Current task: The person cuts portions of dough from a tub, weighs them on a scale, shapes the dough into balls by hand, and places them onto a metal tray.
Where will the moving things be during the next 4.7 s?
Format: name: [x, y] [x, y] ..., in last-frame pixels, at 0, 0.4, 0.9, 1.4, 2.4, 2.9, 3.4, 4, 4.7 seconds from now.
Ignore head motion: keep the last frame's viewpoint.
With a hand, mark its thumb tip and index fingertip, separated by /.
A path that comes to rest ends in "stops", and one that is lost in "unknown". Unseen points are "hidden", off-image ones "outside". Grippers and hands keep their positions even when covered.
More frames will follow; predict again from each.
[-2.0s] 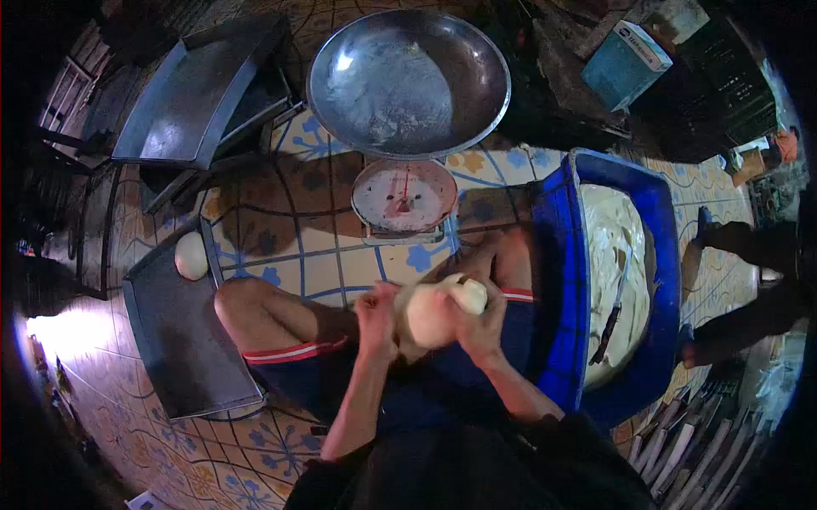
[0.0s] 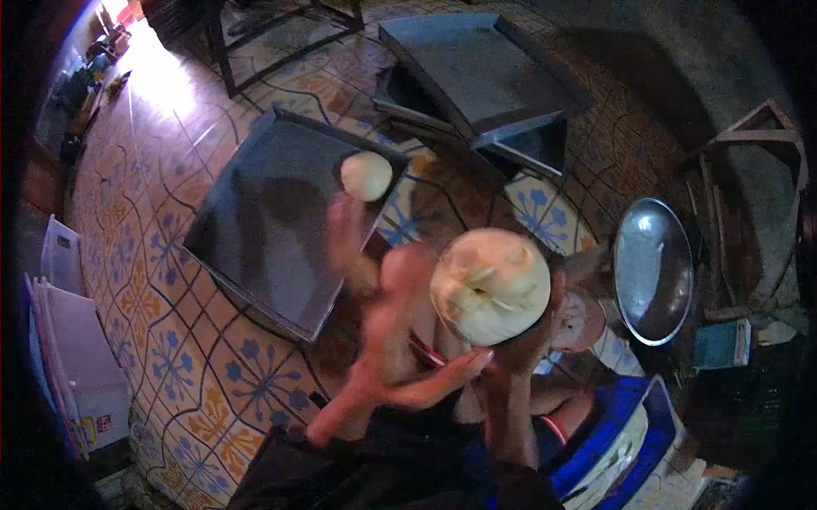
long knife with dark handle: [599, 488] [599, 488] [599, 488] [598, 478] [610, 457] [583, 469] [621, 423] [620, 459] [632, 458]
dough ball: [489, 286] [326, 221] stops
dough ball: hidden hidden hidden hidden [643, 441] [714, 419] [662, 268] [637, 279] [637, 279]
left hand: [445, 318]/[428, 268] [329, 273]/[334, 240] [570, 352]/[570, 328] [639, 455]/[640, 445] [656, 458]/[670, 447] [718, 446]/[738, 436] [671, 289]/[691, 277] [616, 470]/[626, 468] [620, 428]/[621, 424]
right hand: [541, 277]/[521, 244] [374, 264]/[391, 224] [572, 422]/[575, 388] [576, 494]/[587, 492] [605, 466]/[617, 455] [582, 493]/[587, 475] [603, 456]/[616, 441] [601, 475]/[610, 468] [616, 473]/[623, 467]

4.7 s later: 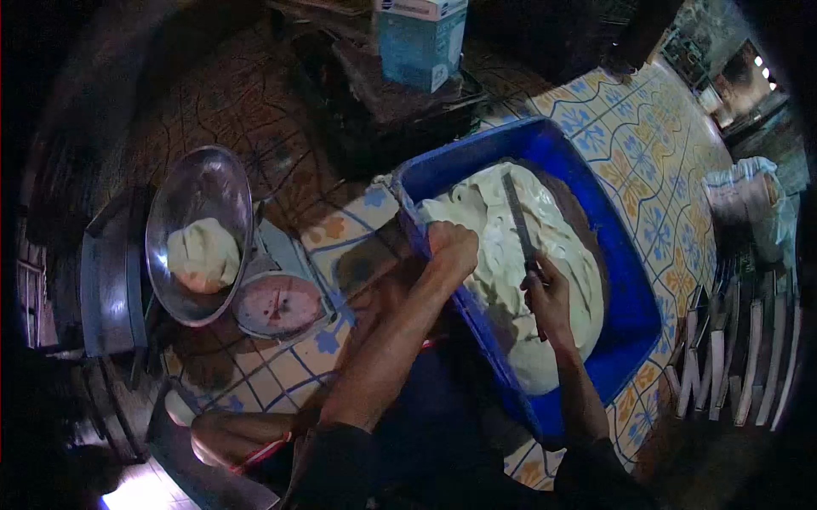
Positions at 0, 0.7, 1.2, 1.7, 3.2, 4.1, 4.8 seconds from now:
long knife with dark handle: [522, 232] [490, 250] [456, 266] [457, 272] [497, 285] [459, 276] [462, 282]
small dough piece: [449, 229] [401, 221] [201, 236] [201, 236] hidden hidden hidden
left hand: [461, 242]/[460, 235] [398, 262]/[364, 203] [165, 298]/[155, 288] [349, 373]/[347, 368] [383, 275]/[348, 230] [369, 365]/[363, 356] [405, 369]/[402, 362]
right hand: [530, 269]/[532, 247] [512, 303]/[507, 280] [489, 301]/[487, 280] [490, 302]/[485, 281] [522, 335]/[518, 314] [493, 313]/[486, 290] [493, 311]/[489, 288]

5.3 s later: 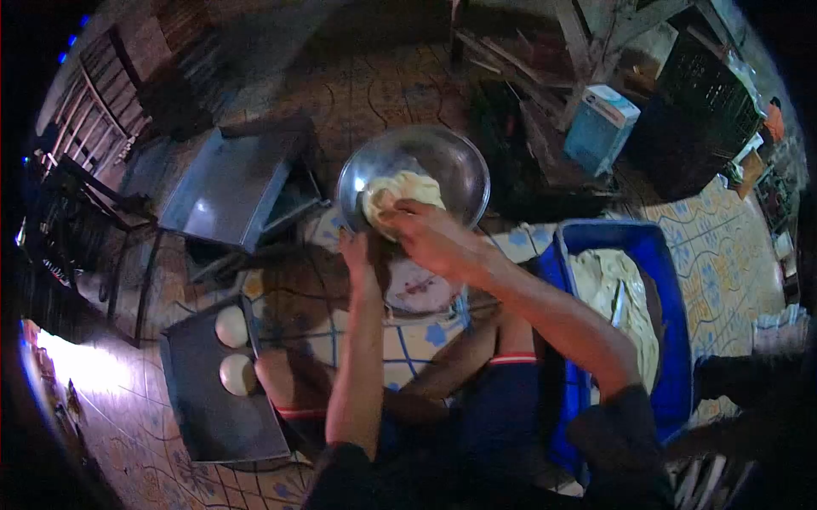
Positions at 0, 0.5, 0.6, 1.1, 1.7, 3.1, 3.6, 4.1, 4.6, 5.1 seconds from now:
dough ball: [401, 200] [419, 180] [426, 174] [438, 366] [432, 370] [435, 394] [419, 415] [297, 409] [253, 423] [253, 423]
left hand: [367, 225]/[360, 209] [364, 216]/[353, 203] [360, 227]/[346, 219] [382, 347]/[401, 341] [376, 345]/[398, 344] [386, 367]/[413, 361] [420, 429]/[391, 350] [220, 444]/[201, 423] [296, 398]/[291, 375] [535, 310]/[519, 274]
right hand: [413, 232]/[398, 219] [441, 136]/[429, 136] [470, 128]/[448, 119] [451, 339]/[444, 333] [452, 354]/[446, 355] [436, 351]/[428, 352] [372, 390]/[352, 363] [249, 386]/[241, 378] [282, 402]/[277, 350] [592, 356]/[589, 342]

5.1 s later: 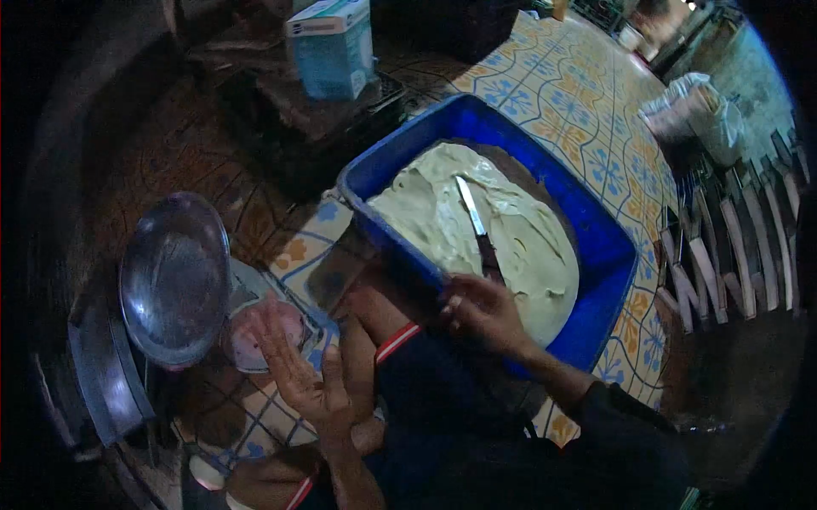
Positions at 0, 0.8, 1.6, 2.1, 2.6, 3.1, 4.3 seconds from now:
long knife with dark handle: [477, 227] [561, 193] [485, 245] [439, 238] [415, 230] [418, 237] [490, 308]
dough ball: hidden hidden [462, 184] [346, 157] [193, 260] [193, 273] [193, 273]
left hand: [314, 343]/[274, 314] [499, 195]/[496, 145] [480, 185]/[475, 162] [332, 154]/[334, 91] [192, 295]/[165, 254] [314, 393]/[311, 388] [488, 227]/[485, 220]
right hand: [455, 301]/[444, 285] [563, 228]/[563, 213] [493, 251]/[482, 224] [471, 262]/[455, 247] [450, 270]/[437, 244] [445, 264]/[436, 246] [511, 306]/[496, 291]

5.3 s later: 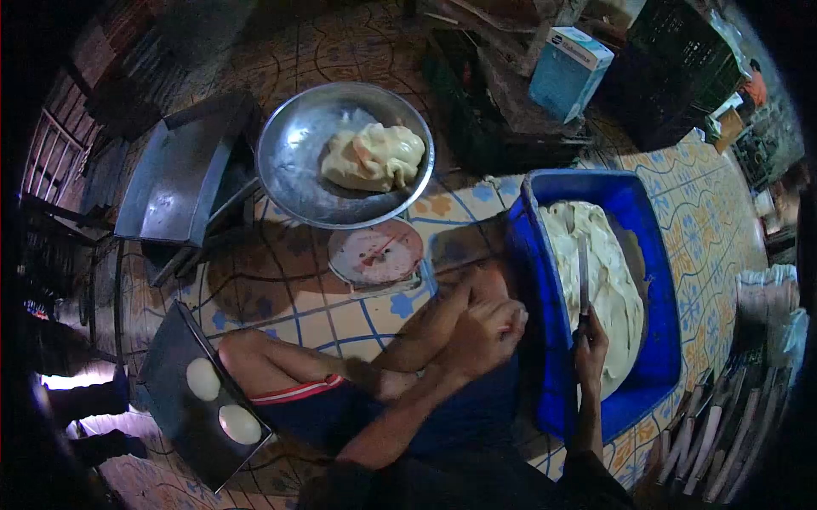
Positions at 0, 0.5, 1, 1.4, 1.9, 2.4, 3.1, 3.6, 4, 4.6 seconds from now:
long knife with dark handle: [583, 282] [645, 298] [589, 359] [578, 285] [579, 250] [572, 269] [568, 254] stops
dough ball: [371, 158] [371, 158] [371, 158] [371, 158] [371, 158] [371, 158] [374, 151] [397, 121] [371, 319] [402, 336]
small dough piece: hidden hidden [604, 316] [582, 217] hidden hidden hidden hidden hidden hidden
left hand: [518, 313]/[515, 306] [611, 330]/[610, 322] [609, 323]/[605, 318] [602, 244]/[582, 201] [314, 245]/[309, 233] [420, 318]/[423, 324] [283, 177]/[272, 167] [293, 186]/[285, 177] [290, 318]/[312, 282] [363, 340]/[367, 327]
right hand: [583, 321]/[586, 303] [627, 325]/[635, 309] [594, 367]/[590, 356] [583, 328]/[582, 310] [581, 297]/[584, 273] [578, 312]/[581, 288] [373, 193]/[358, 170] [414, 69]/[397, 61] [422, 248]/[372, 254] [423, 321]/[420, 294]

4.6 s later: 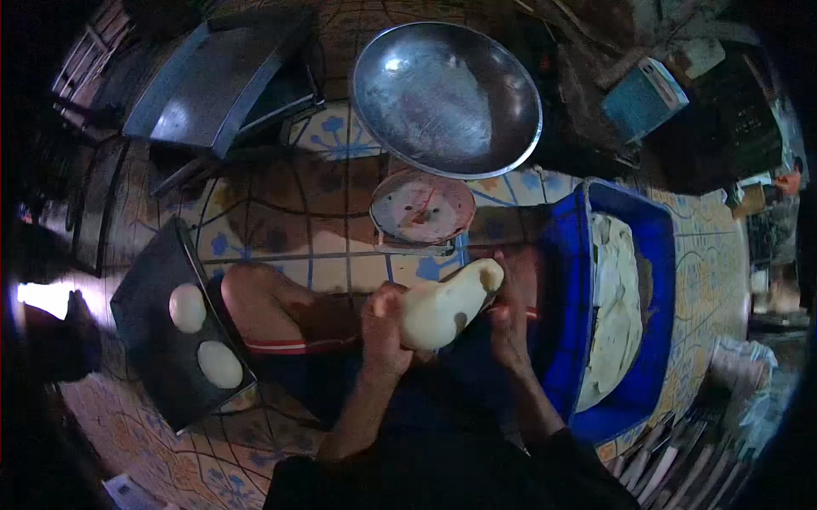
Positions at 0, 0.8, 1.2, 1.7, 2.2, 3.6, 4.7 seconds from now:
dough ball: [443, 306] [418, 328] [408, 332] [349, 351] [155, 298] hidden [150, 250]
left hand: [411, 303]/[411, 288] [373, 298]/[390, 281] [347, 310]/[380, 297] [373, 359]/[318, 294] [165, 385]/[135, 366] [594, 239]/[576, 210] [358, 112]/[353, 88]
right hand: [496, 298]/[485, 268] [442, 297]/[441, 297] [422, 293]/[410, 289] [312, 333]/[261, 305] [125, 291]/[120, 260] [609, 216]/[587, 217] [430, 180]/[393, 151]

